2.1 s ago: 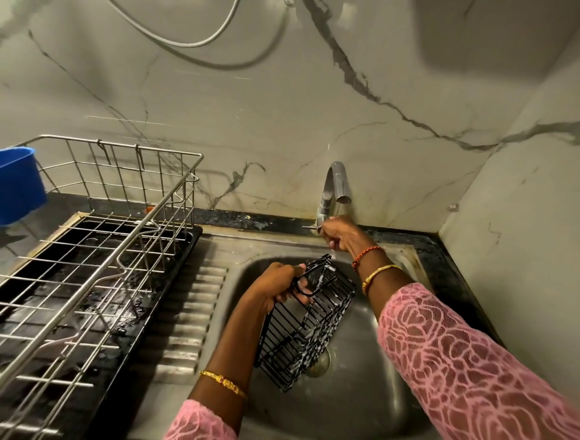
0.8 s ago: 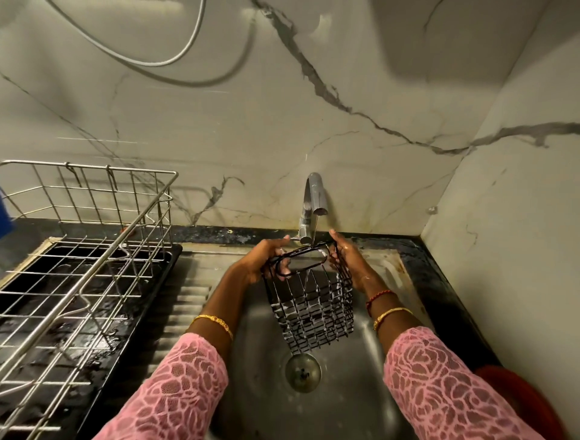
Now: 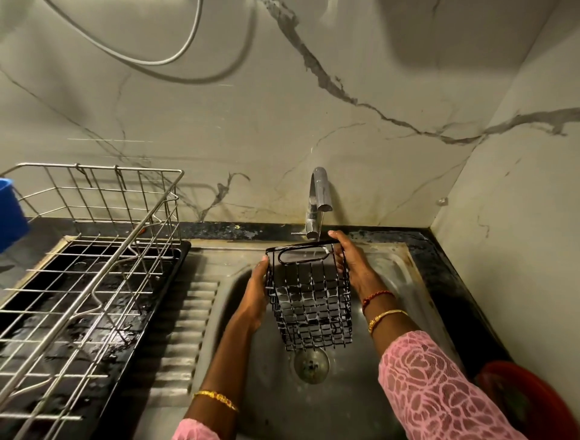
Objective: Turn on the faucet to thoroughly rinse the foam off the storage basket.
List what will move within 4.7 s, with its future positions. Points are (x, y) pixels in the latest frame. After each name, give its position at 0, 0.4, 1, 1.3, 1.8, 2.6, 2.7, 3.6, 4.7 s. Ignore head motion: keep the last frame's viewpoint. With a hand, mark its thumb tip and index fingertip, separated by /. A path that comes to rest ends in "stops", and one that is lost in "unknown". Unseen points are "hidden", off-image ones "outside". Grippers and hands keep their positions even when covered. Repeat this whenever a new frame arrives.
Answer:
black wire storage basket: (309, 295) (314, 287) (329, 295) (325, 283) (314, 280) (303, 286) (302, 285) (304, 282) (305, 279)
left hand: (268, 257)/(281, 264) (282, 263)/(281, 263) (297, 272)/(306, 282) (291, 266)/(299, 277) (281, 268)/(289, 277) (271, 271)/(275, 282) (269, 271)/(273, 282) (274, 265)/(277, 275) (275, 262)/(280, 271)
right hand: (329, 234)/(337, 249) (339, 230)/(342, 239) (352, 236)/(349, 244) (353, 243)/(356, 251) (340, 262)/(343, 260) (326, 273)/(331, 274) (324, 272)/(329, 273) (327, 261)/(329, 263) (327, 254)/(329, 257)

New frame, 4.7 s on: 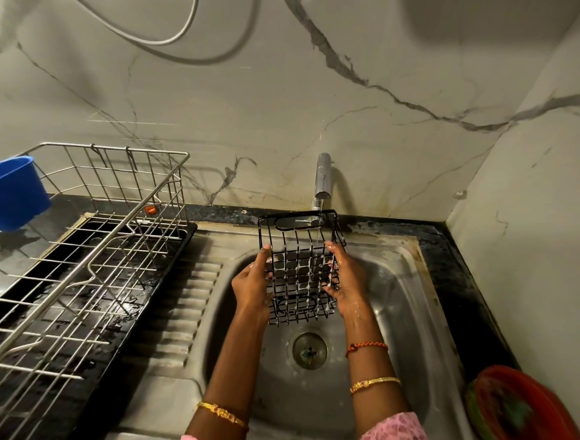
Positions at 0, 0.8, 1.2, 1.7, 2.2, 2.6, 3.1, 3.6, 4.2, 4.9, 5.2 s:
black wire storage basket: (300, 267) (304, 266) (318, 270) (325, 271) (335, 265) (344, 270) (344, 272) (348, 269) (350, 264) (305, 273) (293, 274)
left hand: (271, 248)/(276, 257) (275, 233)/(271, 252) (290, 234)/(288, 251) (300, 232)/(292, 252) (316, 219)/(307, 240) (328, 242)/(322, 259) (335, 254)/(330, 272) (334, 249)/(330, 265) (336, 246)/(335, 262) (275, 270)/(281, 280) (262, 275)/(270, 282)
right hand: (325, 242)/(327, 246) (328, 228)/(336, 242) (344, 231)/(343, 245) (353, 233)/(354, 249) (364, 229)/(363, 247) (379, 251)/(368, 259) (383, 263)/(375, 266) (384, 256)/(373, 260) (383, 251)/(372, 257) (332, 255)/(332, 255) (317, 254)/(317, 254)

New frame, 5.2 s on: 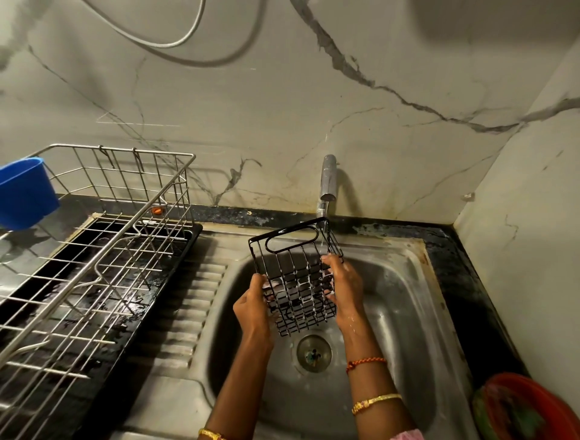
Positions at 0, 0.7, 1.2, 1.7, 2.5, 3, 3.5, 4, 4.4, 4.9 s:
black wire storage basket: (297, 277) (290, 276) (282, 273) (287, 271) (303, 258) (313, 254) (316, 253) (324, 258) (336, 263) (322, 274)
left hand: (266, 277)/(274, 284) (260, 278)/(267, 283) (249, 277)/(255, 279) (253, 274)/(258, 276) (270, 263)/(276, 264) (274, 262)/(284, 262) (277, 264)/(291, 262) (285, 259)/(297, 261) (298, 249)/(309, 254) (307, 249)/(313, 259)
right hand: (322, 256)/(322, 256) (313, 258)/(317, 254) (337, 278)/(333, 266) (347, 272)/(337, 271) (351, 258)/(342, 257) (360, 256)/(354, 255) (364, 255)/(356, 251) (370, 256)/(363, 254) (377, 263)/(375, 264) (354, 241)/(350, 256)

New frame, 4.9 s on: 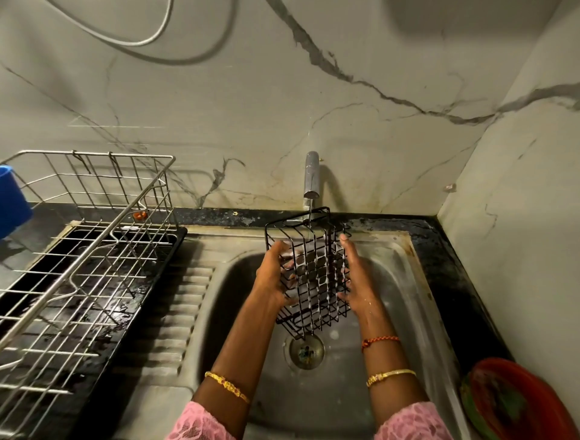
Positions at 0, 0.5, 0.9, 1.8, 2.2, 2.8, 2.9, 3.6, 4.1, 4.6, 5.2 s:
black wire storage basket: (309, 272) (291, 265) (295, 266) (309, 276) (322, 289) (317, 273) (315, 269) (328, 265) (331, 261) (339, 259) (349, 275)
left hand: (293, 248)/(300, 257) (289, 245)/(298, 252) (306, 261)/(308, 266) (280, 238)/(283, 235) (299, 246)/(301, 244) (287, 235)/(289, 237) (286, 234)/(287, 236) (295, 233)/(298, 233) (300, 231)/(304, 232) (310, 233)/(316, 228) (327, 238)/(332, 234)
right hand: (339, 237)/(337, 252) (308, 220)/(318, 230) (309, 225)/(315, 231) unknown

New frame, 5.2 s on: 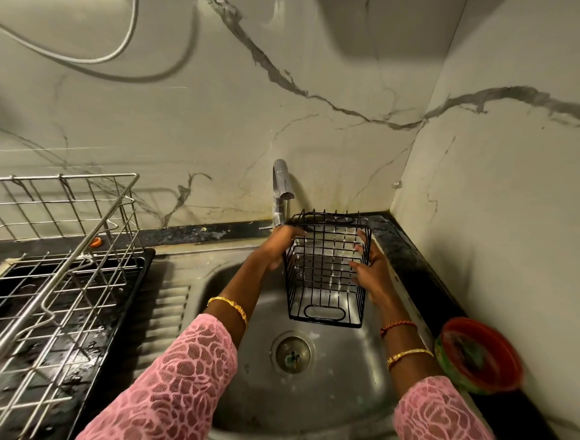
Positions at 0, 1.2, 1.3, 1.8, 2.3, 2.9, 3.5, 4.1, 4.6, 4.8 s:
black wire storage basket: (327, 269) (296, 276) (295, 277) (289, 286) (288, 291) (285, 291) (291, 279) (297, 270) (307, 274) (314, 278)
left hand: (303, 237)/(307, 234) (262, 273)/(265, 242) (261, 274)/(255, 242) (253, 281)/(265, 273) (257, 286)/(269, 285) (252, 288)/(266, 281) (257, 282)/(271, 271) (263, 274)/(277, 262) (273, 274)/(288, 266) (279, 275)/(294, 268)
right hand: (350, 266)/(359, 232) (323, 267)/(324, 236) (321, 268)/(321, 237) (314, 275)/(315, 244) (314, 280)/(313, 251) (311, 280)/(309, 250) (317, 268)/(318, 242) (323, 260)/(326, 234) (333, 268)/(337, 242) (338, 273)/(345, 247)

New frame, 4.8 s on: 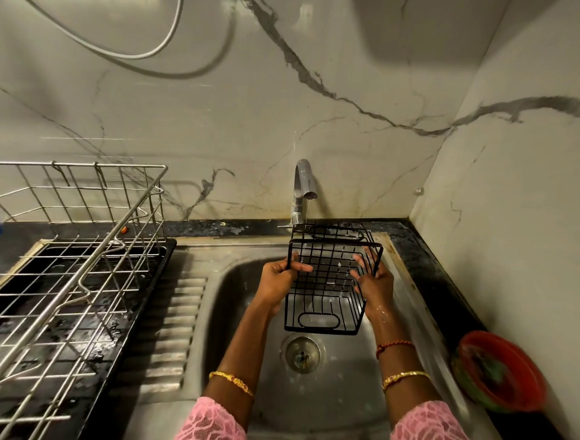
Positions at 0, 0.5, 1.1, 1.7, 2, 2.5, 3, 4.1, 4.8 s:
black wire storage basket: (331, 279) (337, 280) (340, 275) (332, 262) (318, 262) (303, 269) (299, 273) (298, 288) (292, 290)
left hand: (297, 273)/(312, 267) (304, 273)/(318, 268) (307, 267)/(320, 261) (299, 262)/(304, 237) (284, 279)/(292, 243) (265, 285)/(288, 264) (262, 290)/(282, 280) (262, 298)/(283, 288) (255, 303)/(277, 292)
right hand: (355, 276)/(363, 251) (360, 277)/(371, 254) (364, 271)/(374, 249) (360, 259)/(369, 236) (345, 257)/(353, 234) (331, 256)/(328, 233) (322, 258)/(323, 237) (322, 273)/(316, 258) (318, 276)/(312, 258)

